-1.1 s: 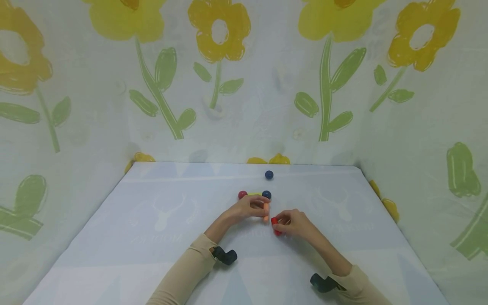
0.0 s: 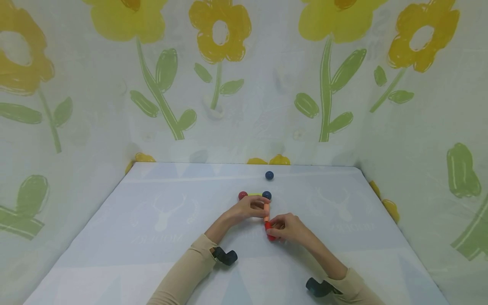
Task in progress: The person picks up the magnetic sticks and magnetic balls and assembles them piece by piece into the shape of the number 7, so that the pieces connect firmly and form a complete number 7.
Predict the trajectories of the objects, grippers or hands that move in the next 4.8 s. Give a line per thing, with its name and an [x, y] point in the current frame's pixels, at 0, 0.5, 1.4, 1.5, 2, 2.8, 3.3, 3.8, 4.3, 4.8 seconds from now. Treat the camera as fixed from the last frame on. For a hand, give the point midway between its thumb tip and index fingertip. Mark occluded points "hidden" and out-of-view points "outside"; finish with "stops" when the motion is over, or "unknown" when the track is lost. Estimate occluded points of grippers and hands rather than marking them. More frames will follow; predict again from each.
left hand: [267, 209] [267, 209] [267, 209] [267, 209] [266, 206] [265, 202] [265, 183] [269, 175] [268, 174] [270, 178]
right hand: [266, 230] [266, 230] [264, 227] [264, 226] [263, 219] stops

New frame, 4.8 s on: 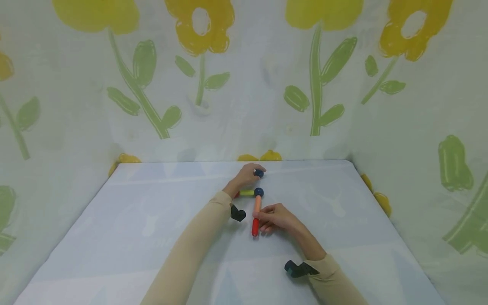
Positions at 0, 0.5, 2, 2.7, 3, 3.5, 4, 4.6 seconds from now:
dark blue magnetic ball: [259, 173] [259, 172] [254, 183] [247, 206] [245, 215] [244, 226] [245, 240] [251, 247]
left hand: [261, 175] [262, 172] [256, 183] [248, 206] [247, 216] [246, 228] [247, 242] [252, 249]

